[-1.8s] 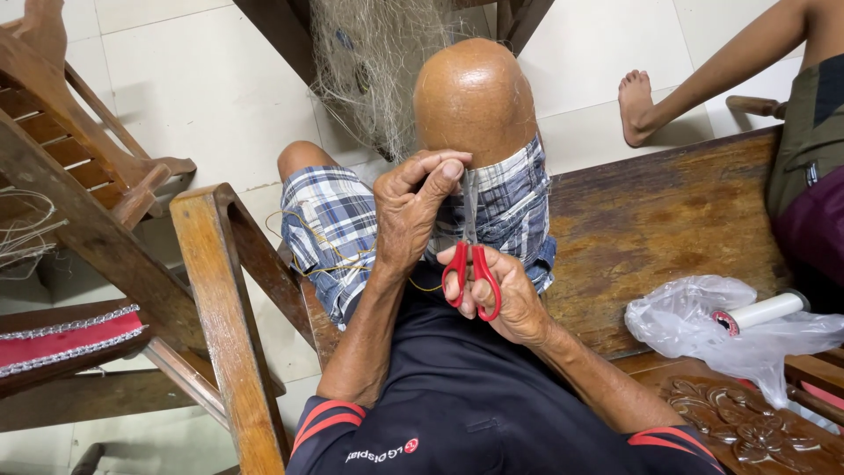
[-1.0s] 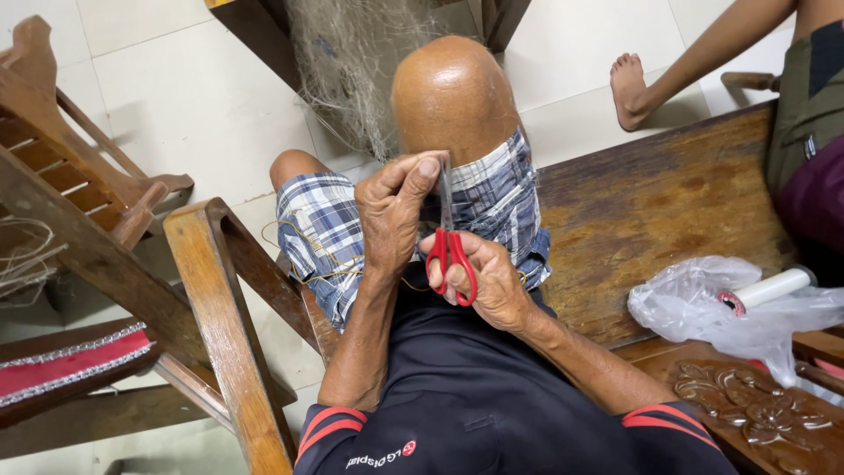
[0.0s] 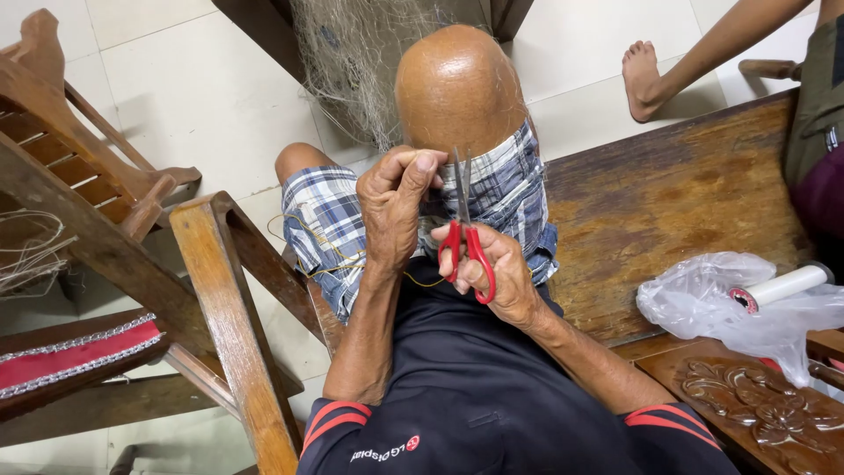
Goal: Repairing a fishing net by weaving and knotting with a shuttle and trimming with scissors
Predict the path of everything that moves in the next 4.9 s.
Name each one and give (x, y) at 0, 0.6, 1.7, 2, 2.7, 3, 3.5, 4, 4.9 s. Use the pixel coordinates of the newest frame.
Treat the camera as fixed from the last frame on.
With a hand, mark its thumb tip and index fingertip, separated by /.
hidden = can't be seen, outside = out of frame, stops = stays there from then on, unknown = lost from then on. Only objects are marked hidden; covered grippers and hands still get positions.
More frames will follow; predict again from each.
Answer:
red-handled scissors: (466, 227) (453, 238) (446, 226) (444, 224) (446, 228) (630, 182) (590, 219) (593, 224) (560, 241)
left hand: (430, 152)/(441, 153) (430, 153)/(445, 148) (423, 151)/(434, 140) (419, 152)/(431, 143) (421, 154)/(433, 150) (398, 153)/(418, 149) (407, 152)/(377, 108) (443, 183)/(404, 127) (433, 188)/(354, 140)
right hand: (463, 266)/(441, 231) (455, 276)/(433, 245) (444, 260)/(431, 232) (439, 257)/(430, 229) (434, 266)/(435, 245) (613, 226)/(612, 182) (581, 225)/(603, 220) (582, 238)/(590, 233) (532, 162)/(547, 120)

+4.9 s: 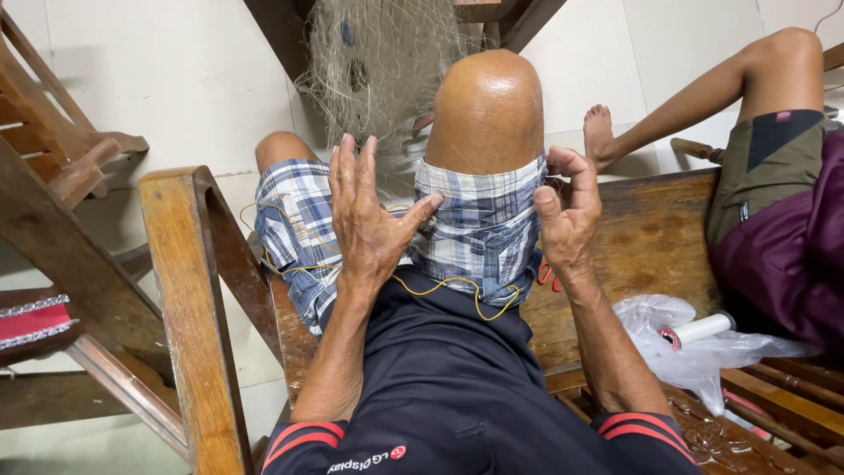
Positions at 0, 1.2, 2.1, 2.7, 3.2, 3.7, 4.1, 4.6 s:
purple netting shuttle: hidden hidden (473, 207) (449, 216) (452, 259) (393, 277) (361, 222) (324, 200)
left hand: (439, 199)/(371, 139) (400, 195)/(381, 161) (416, 242)/(411, 185) (460, 233)/(458, 196) (470, 264)/(474, 240) (415, 272)/(422, 254) (379, 225)/(385, 211) (329, 209)/(348, 194)
right hand: (538, 189)/(550, 154) (783, 467)/outside (539, 199)/(525, 192) (509, 204)/(496, 198) (549, 262)/(533, 202) (463, 282)/(457, 291) (497, 269)/(493, 278) (501, 254)/(497, 262)

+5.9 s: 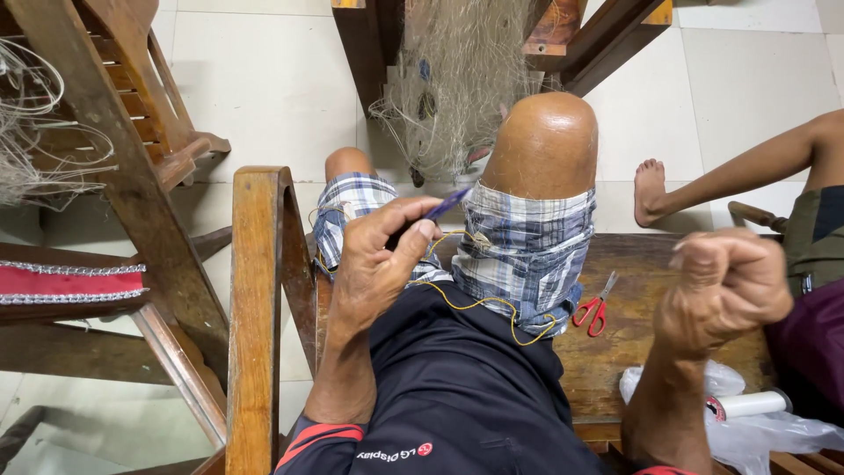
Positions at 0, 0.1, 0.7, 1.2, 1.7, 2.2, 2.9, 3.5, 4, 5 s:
purple netting shuttle: (425, 219) (431, 230) (405, 194) (359, 181) (416, 186) (461, 163) (476, 157) (484, 162) (469, 143) (507, 113)
left hand: (429, 224)/(441, 205) (436, 236)/(450, 214) (411, 205)/(414, 207) (358, 187)/(371, 187) (417, 197)/(421, 192) (470, 162)/(476, 153) (483, 159)/(485, 148) (492, 163)/(496, 154) (474, 143)/(478, 138) (495, 97)/(487, 109)
right hand: (711, 229)/(687, 254) (735, 209)/(715, 246) (695, 237)/(685, 259) (598, 256)/(596, 273) (623, 225)/(624, 229) (568, 148)/(568, 133) (562, 138)/(567, 122) (578, 137)/(583, 110) (564, 134)/(554, 105) (566, 131)/(564, 121)

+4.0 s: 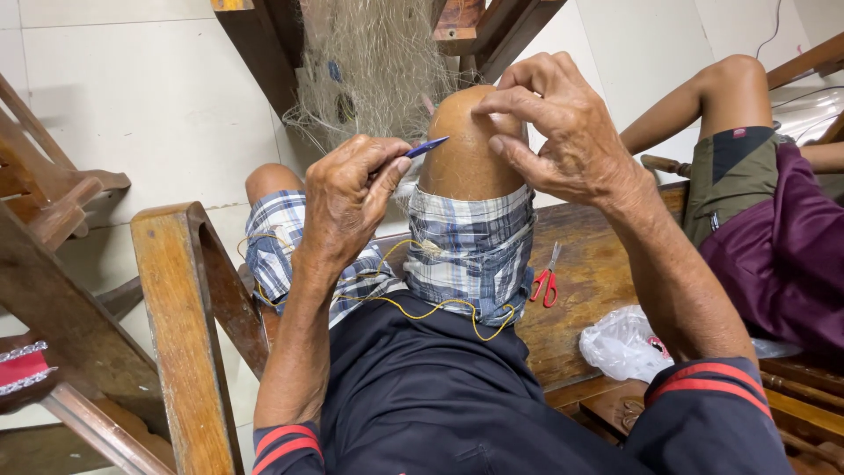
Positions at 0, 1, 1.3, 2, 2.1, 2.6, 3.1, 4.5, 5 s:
purple netting shuttle: (401, 158) (434, 122) (446, 123) (448, 123) (449, 122) (470, 145) (474, 139) (538, 195) (551, 190)
left hand: (406, 158)/(410, 152) (419, 107)/(413, 120) (429, 105)/(419, 113) (440, 102)/(436, 105) (439, 101)/(430, 101) (460, 135)/(465, 114) (468, 128)/(465, 105) (426, 173)/(420, 150) (420, 179)/(414, 158)
right hand: (496, 136)/(481, 108) (497, 132)/(494, 124) (496, 131)/(494, 124) (492, 133)/(492, 127) (491, 134)/(492, 128) (502, 134)/(510, 99) (487, 156)/(506, 166) (565, 222)/(571, 230) (581, 221)/(591, 243)

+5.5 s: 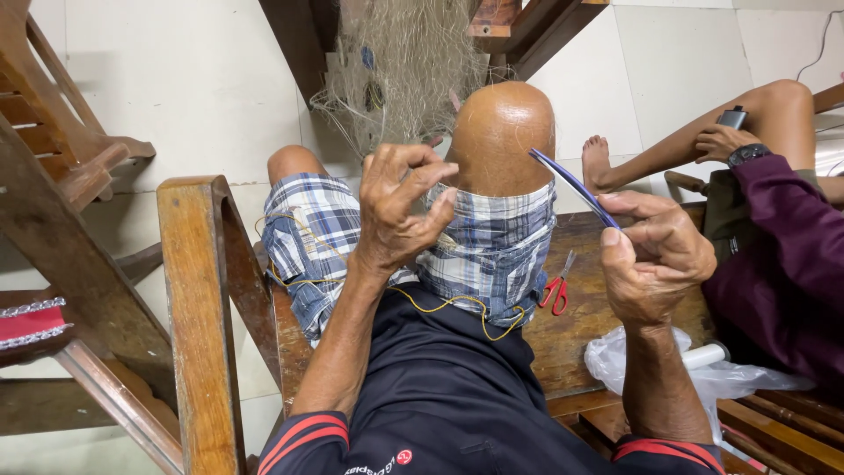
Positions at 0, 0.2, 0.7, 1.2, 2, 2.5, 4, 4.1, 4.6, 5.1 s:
purple netting shuttle: (578, 189) (577, 191) (579, 222) (579, 243) (524, 174) (552, 149) (569, 141) (590, 140) (592, 239) (580, 227)
left hand: (453, 183)/(453, 167) (442, 182)/(445, 176) (461, 209)/(463, 206) (449, 191)/(453, 193) (466, 172)/(470, 174) (451, 168)/(456, 173) (379, 178)/(381, 181) (366, 174)/(369, 176) (434, 162)/(435, 166) (491, 189)/(494, 199)
right hand: (615, 221)/(624, 242) (616, 222)/(630, 241) (611, 233)/(633, 247) (597, 239)/(613, 240) (487, 172)/(482, 176) (508, 138)/(512, 152) (524, 126)/(530, 118) (552, 129)/(558, 96) (590, 243)/(581, 228) (531, 315)/(511, 296)

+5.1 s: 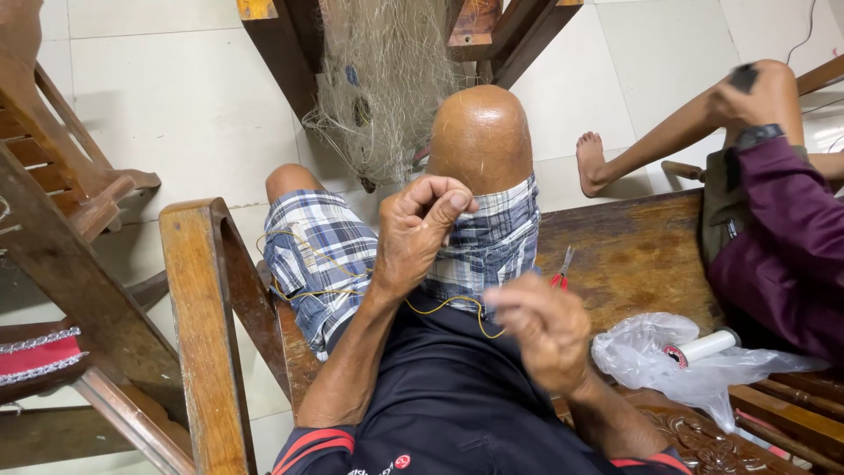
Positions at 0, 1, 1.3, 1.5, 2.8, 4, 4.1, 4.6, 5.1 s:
purple netting shuttle: (553, 221) (526, 198) (535, 196) (547, 214) (544, 243) (521, 182) (520, 179) (522, 169) (529, 176)
left hand: (465, 191)/(470, 200) (449, 206)/(449, 211) (439, 201)/(440, 206) (455, 204)/(457, 209) (518, 232)/(518, 227) (475, 192)/(480, 205) (472, 187)/(477, 199) (476, 180)/(481, 188) (482, 183)/(488, 192)
right hand: (511, 310)/(490, 293) (488, 187)/(491, 199) (517, 191)/(513, 163) (553, 213)/(540, 198) (531, 194)/(520, 181) (551, 151)/(561, 149) (550, 152)/(561, 146) (591, 161)/(583, 135) (541, 164)/(535, 156)

